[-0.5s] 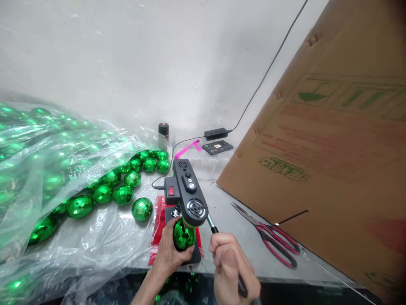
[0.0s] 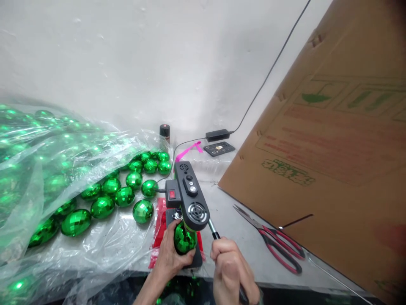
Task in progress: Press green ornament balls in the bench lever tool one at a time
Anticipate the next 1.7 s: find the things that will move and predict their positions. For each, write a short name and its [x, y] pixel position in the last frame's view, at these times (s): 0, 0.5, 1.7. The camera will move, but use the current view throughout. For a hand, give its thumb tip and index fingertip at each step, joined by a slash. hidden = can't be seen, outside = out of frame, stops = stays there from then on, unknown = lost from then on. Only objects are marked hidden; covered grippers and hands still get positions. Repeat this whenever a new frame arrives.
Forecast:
metal press lever with black grip: [225, 253] [225, 253] [211, 254]
right hand: [226, 257]/[216, 276] [226, 257]/[216, 276] [220, 266]/[205, 277]

